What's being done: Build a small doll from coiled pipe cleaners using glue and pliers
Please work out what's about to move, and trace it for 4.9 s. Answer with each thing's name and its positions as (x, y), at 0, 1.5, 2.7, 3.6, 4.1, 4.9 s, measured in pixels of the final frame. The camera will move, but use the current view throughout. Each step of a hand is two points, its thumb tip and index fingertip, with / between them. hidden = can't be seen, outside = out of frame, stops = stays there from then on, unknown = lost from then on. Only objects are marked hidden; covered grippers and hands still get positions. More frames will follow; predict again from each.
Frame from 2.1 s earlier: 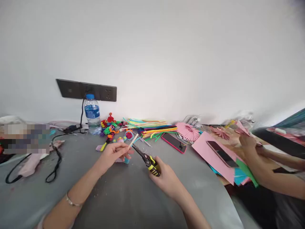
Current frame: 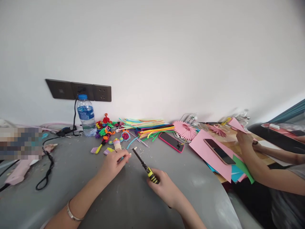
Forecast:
yellow and black pliers: (150, 172) (166, 152) stops
small beige pipe cleaner piece: (130, 155) (121, 145) (123, 148) (127, 146) (123, 147) (123, 148)
left hand: (130, 154)/(127, 162) (119, 146)/(119, 149) (121, 148)/(121, 150) (124, 151)/(129, 148) (123, 148)/(122, 152) (124, 147)/(120, 154)
right hand: (151, 182)/(153, 184) (122, 145)/(121, 147) (125, 147)/(124, 147) (129, 145)/(126, 146) (125, 147)/(122, 149) (123, 151)/(123, 149)

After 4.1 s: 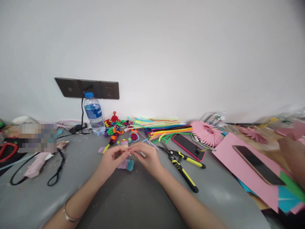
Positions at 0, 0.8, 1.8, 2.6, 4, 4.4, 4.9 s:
yellow and black pliers: (180, 161) (180, 161) (180, 161) (180, 161) (180, 161) (180, 163) (187, 195)
beige pipe cleaner length: (143, 155) (143, 155) (143, 155) (144, 155) (135, 152) (136, 154) (139, 155)
small beige pipe cleaner piece: (129, 151) (128, 153) (136, 151) (139, 160) stops
left hand: (129, 152)/(128, 156) (130, 152)/(126, 159) (123, 146)/(121, 152) (123, 147)/(122, 151) (129, 152)/(128, 157) (130, 154)/(128, 159) (132, 156)/(131, 162)
right hand: (132, 152)/(128, 154) (129, 156)/(128, 154) (136, 151)/(136, 153) (147, 158)/(147, 158) (166, 153)/(164, 150) (181, 172)/(183, 155) (178, 197)/(180, 195)

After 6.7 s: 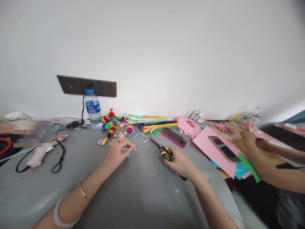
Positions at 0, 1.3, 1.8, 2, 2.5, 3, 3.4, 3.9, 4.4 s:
yellow and black pliers: (165, 153) (165, 141) stops
right hand: (165, 159)/(166, 154) (133, 145)/(133, 146) (135, 149)/(135, 150) (135, 150)/(136, 151) (135, 150)/(135, 149) (134, 145)/(135, 147) (133, 147)/(133, 147) (132, 150)/(131, 149) (133, 148)/(133, 148)

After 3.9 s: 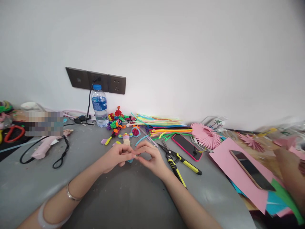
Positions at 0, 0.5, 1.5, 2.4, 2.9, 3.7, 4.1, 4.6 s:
beige pipe cleaner length: (152, 147) (152, 147) (152, 147) (152, 147) (152, 147) (152, 147) (149, 147) (140, 160)
small beige pipe cleaner piece: (135, 155) (136, 153) (136, 153) (143, 152) (142, 155) hidden hidden hidden
left hand: (137, 155)/(133, 158) (136, 153)/(133, 157) (136, 150)/(132, 155) (116, 130)/(114, 134) (118, 131)/(115, 134) (121, 134)/(118, 136) (127, 141)/(125, 144) (139, 157)/(137, 157)
right hand: (135, 157)/(134, 156) (137, 155)/(137, 155) (137, 153)/(137, 156) (142, 152)/(143, 153) (144, 151)/(142, 151) (152, 142)/(148, 142) (150, 145)/(150, 147) (141, 158)/(140, 161)

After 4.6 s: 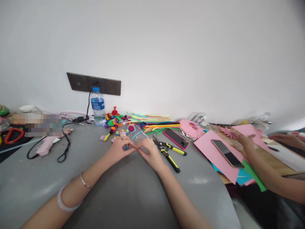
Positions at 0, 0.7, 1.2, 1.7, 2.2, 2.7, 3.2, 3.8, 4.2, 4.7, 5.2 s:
yellow and black pliers: (166, 150) (166, 150) (182, 167) (156, 170) (155, 171) (157, 170) (158, 168) (162, 161) (169, 145) (166, 141) (166, 141)
beige pipe cleaner length: (136, 148) (137, 144) (140, 147) (141, 145) (142, 146) (143, 144) (143, 145) (145, 142) (145, 142) (145, 142) hidden
small beige pipe cleaner piece: hidden hidden hidden hidden hidden hidden hidden (141, 148) (137, 144) (136, 142) (132, 139)
left hand: (135, 148)/(134, 148) (133, 143)/(133, 145) (135, 146)/(134, 149) (136, 147)/(134, 151) (137, 148)/(136, 152) (139, 148)/(138, 150) (137, 147)/(137, 151) (138, 147)/(137, 151) (135, 144)/(135, 147) (133, 141)/(133, 143) (130, 138)/(130, 140)
right hand: (137, 147)/(136, 150) (168, 160)/(172, 145) (181, 178)/(179, 174) (155, 180)/(154, 180) (156, 180)/(154, 180) (158, 178)/(157, 177) (159, 177)/(159, 175) (162, 170)/(160, 167) (169, 152)/(173, 144) (158, 141)/(159, 136) (133, 138)/(134, 139)

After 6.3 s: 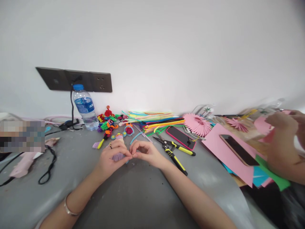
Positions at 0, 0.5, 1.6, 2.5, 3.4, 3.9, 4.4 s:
small beige pipe cleaner piece: (132, 156) (134, 162) (132, 152) (131, 153) (136, 146) (137, 154) (137, 153)
left hand: (132, 155)/(130, 157) (134, 160)/(132, 162) (130, 154)/(132, 152) (131, 152)/(129, 158) (127, 148)/(127, 151) (123, 144)/(124, 146) (124, 144)/(123, 146)
right hand: (132, 156)/(134, 156) (134, 162)/(134, 158) (134, 150)/(132, 152) (130, 156)/(128, 153) (137, 145)/(137, 148) (137, 154)/(136, 154) (137, 150)/(138, 151)

